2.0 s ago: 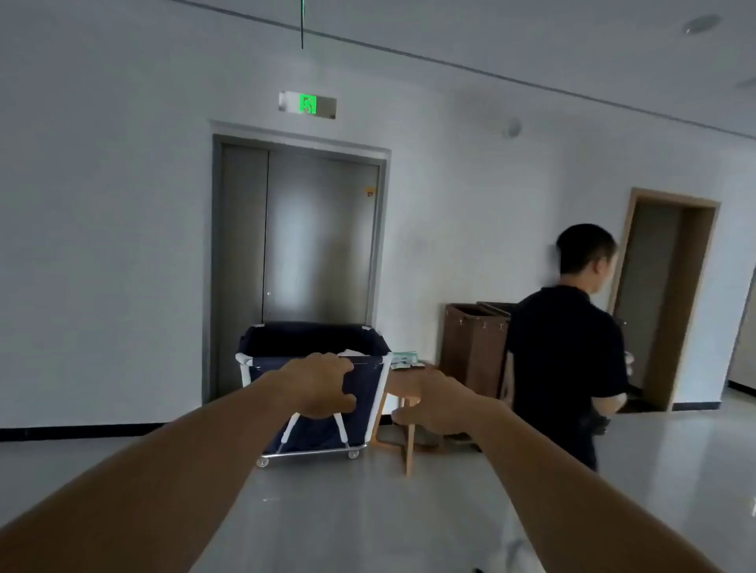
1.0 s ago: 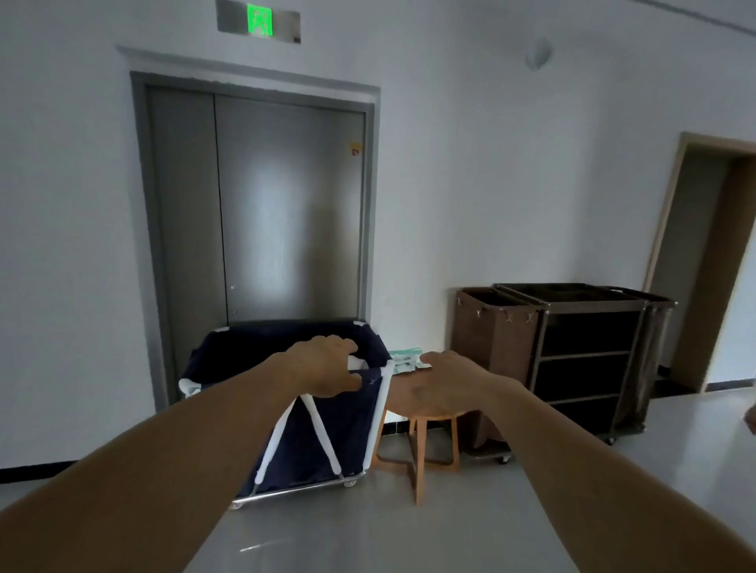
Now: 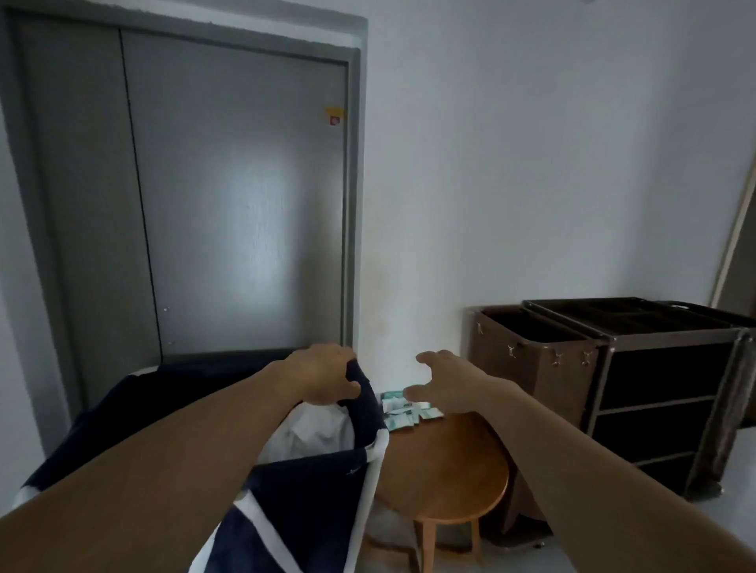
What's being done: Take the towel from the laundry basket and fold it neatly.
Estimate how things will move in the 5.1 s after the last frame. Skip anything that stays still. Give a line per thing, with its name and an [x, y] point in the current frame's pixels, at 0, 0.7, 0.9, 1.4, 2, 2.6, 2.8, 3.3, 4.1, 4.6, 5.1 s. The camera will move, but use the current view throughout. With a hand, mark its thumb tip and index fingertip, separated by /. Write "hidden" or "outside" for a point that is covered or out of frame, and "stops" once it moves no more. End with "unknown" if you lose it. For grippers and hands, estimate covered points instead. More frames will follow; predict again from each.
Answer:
white towel: [321, 428] [321, 428] [321, 428] [321, 428] [321, 428] [307, 413] [306, 384] [329, 351] [374, 330] [426, 299] [460, 365]
left hand: [360, 384]/[355, 359] [339, 335]/[334, 321] [333, 336]/[328, 323] [316, 351]/[308, 341] [295, 405]/[286, 400] [298, 399]/[287, 388] [306, 370]/[304, 364] [343, 315]/[341, 318] [356, 341]/[355, 339] [417, 259]/[419, 259] [442, 374]/[432, 364]
right hand: [404, 391]/[416, 353] [365, 340]/[372, 321] [350, 339]/[356, 327] [328, 349]/[330, 339] [306, 408]/[319, 395] [302, 395]/[303, 391] [305, 353]/[304, 346] [330, 333]/[336, 326] [399, 283]/[393, 283] [451, 269]/[451, 270] [458, 326]/[461, 319]

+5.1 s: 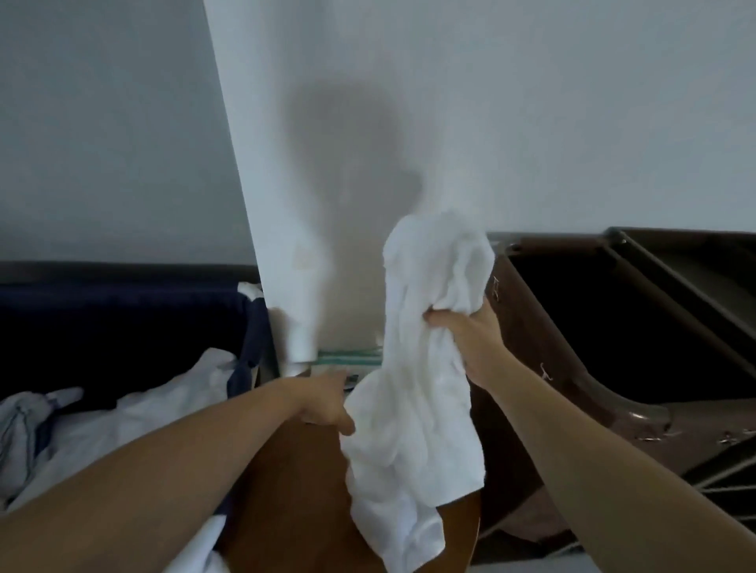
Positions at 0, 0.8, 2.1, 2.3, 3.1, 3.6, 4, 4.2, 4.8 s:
white towel: [416, 396] [385, 447] [376, 392] [369, 384] [366, 382] [379, 370] [379, 366] [382, 373] [389, 367]
left hand: [356, 433]/[359, 378] [356, 362]/[371, 334] [379, 259]/[376, 269] [383, 243]/[379, 251] [386, 234]/[376, 251] [336, 261]/[337, 283] [317, 279]/[312, 270] [322, 268]/[325, 275] [343, 286]/[345, 291]
right hand: [423, 321]/[440, 294] [410, 342]/[431, 353] [414, 245]/[413, 241] [429, 211]/[437, 240] [393, 234]/[400, 246] [503, 139]/[506, 165] [524, 151]/[518, 175] [484, 203]/[490, 214] [424, 165]/[446, 188]

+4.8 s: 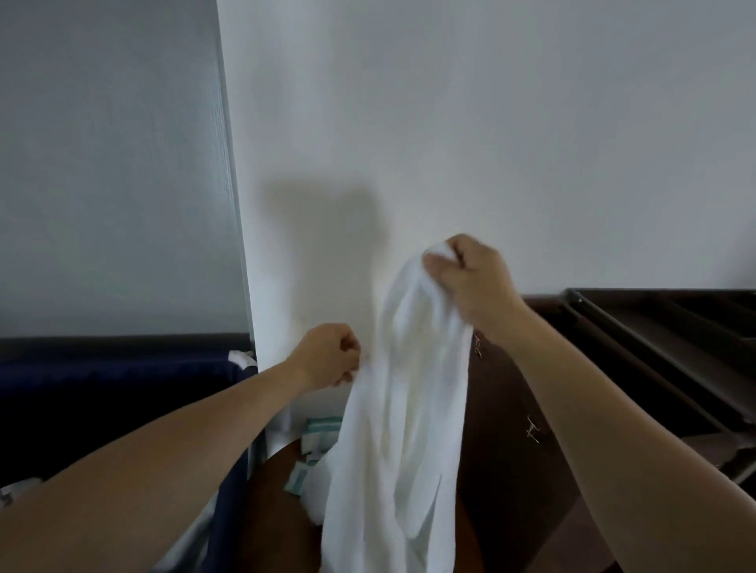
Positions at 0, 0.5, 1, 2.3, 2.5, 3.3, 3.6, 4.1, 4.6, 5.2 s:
white towel: [399, 425] [415, 421] [415, 404] [413, 440] [396, 460] [401, 463] [415, 468] [431, 432] [408, 463] [401, 471]
left hand: [350, 352]/[352, 357] [411, 359]/[386, 350] [345, 353]/[337, 348] [371, 338]/[368, 345] [425, 304]/[415, 327] [407, 322]/[404, 344] [412, 343]/[423, 340] [355, 338]/[351, 346] [407, 324]/[419, 338] [384, 340]/[402, 346]
right hand: [422, 255]/[441, 272] [437, 228]/[451, 255] [500, 196]/[500, 221] [446, 315]/[450, 314] [414, 342]/[411, 341] [410, 346]/[406, 341] [409, 350]/[413, 355] [479, 290]/[486, 305] [418, 304]/[424, 331] [425, 331]/[413, 309]

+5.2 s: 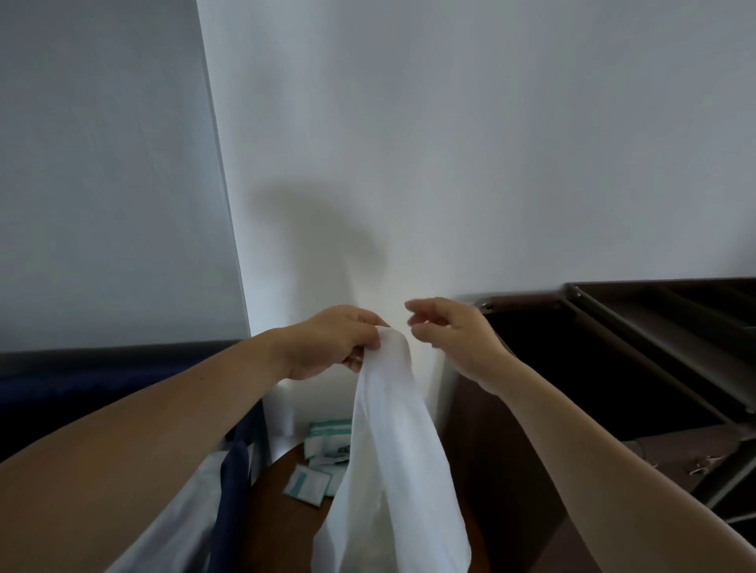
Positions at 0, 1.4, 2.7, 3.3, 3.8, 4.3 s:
white towel: [393, 473] [359, 426] [378, 447] [366, 450] [355, 427] [372, 411]
left hand: [374, 342]/[393, 347] [293, 213]/[307, 217] [372, 299]/[349, 315] [387, 308]/[377, 328] [373, 254]/[354, 277] [367, 212]/[346, 240]
right hand: [415, 331]/[402, 310] [397, 379]/[418, 400] [379, 312]/[378, 324] [380, 314]/[384, 296] [383, 330]/[395, 320] [417, 310]/[405, 303]

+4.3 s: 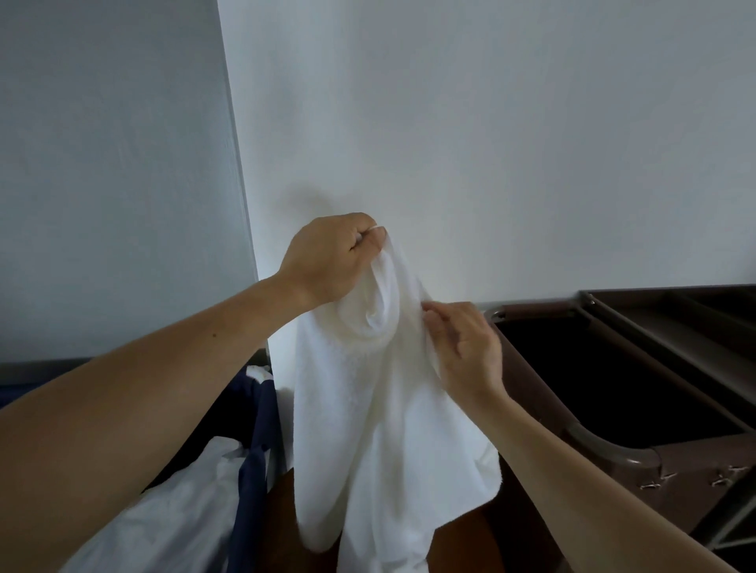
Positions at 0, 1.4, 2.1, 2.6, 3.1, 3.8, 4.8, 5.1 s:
white towel: [384, 413] [351, 439] [374, 438] [395, 430] [417, 449] [383, 443] [374, 444] [376, 443]
left hand: [378, 224]/[358, 251] [344, 233]/[320, 263] [299, 248]/[286, 275] [339, 289]/[322, 299] [418, 328]/[400, 336] [394, 294]/[374, 312] [363, 310]/[348, 323] [365, 314]/[348, 326]
right hand: [427, 317]/[415, 310] [398, 368]/[410, 378] [464, 369]/[461, 369] [472, 331]/[480, 332] [424, 334]/[435, 328] [473, 368]/[472, 344] [457, 337]/[475, 347] [474, 334]/[477, 321]

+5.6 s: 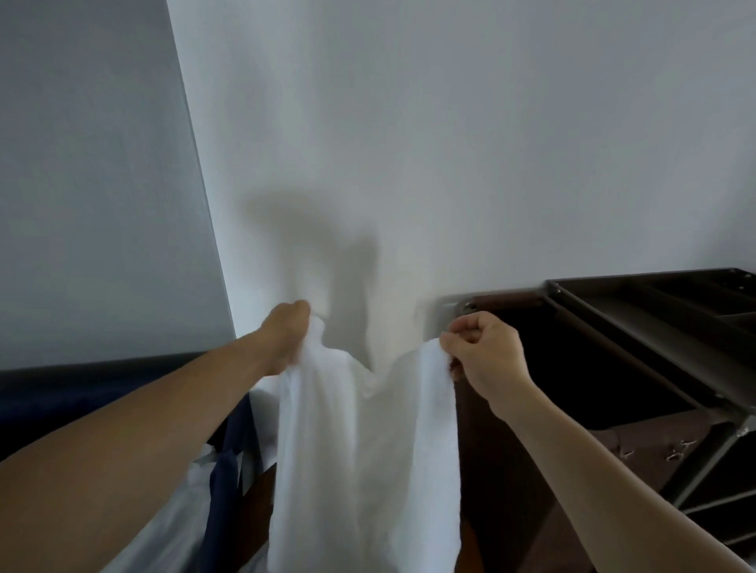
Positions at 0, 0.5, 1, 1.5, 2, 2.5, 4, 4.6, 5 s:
white towel: [366, 461] [379, 470] [369, 476] [361, 415] [370, 391] [349, 418] [317, 414] [350, 370] [345, 372]
left hand: [301, 317]/[307, 326] [388, 326]/[388, 332] [396, 340]/[383, 340] [342, 244]/[358, 228] [328, 219]/[345, 196] [313, 236]/[327, 214] [226, 266]/[237, 253] [201, 221]/[212, 203] [200, 215]/[210, 192]
right hand: [444, 338]/[451, 332] [404, 330]/[401, 321] [399, 325]/[392, 276] [431, 300]/[426, 261] [422, 362]/[418, 339] [363, 421]/[350, 392] [429, 406]/[414, 383] [474, 248]/[495, 252] [474, 241]/[479, 252]

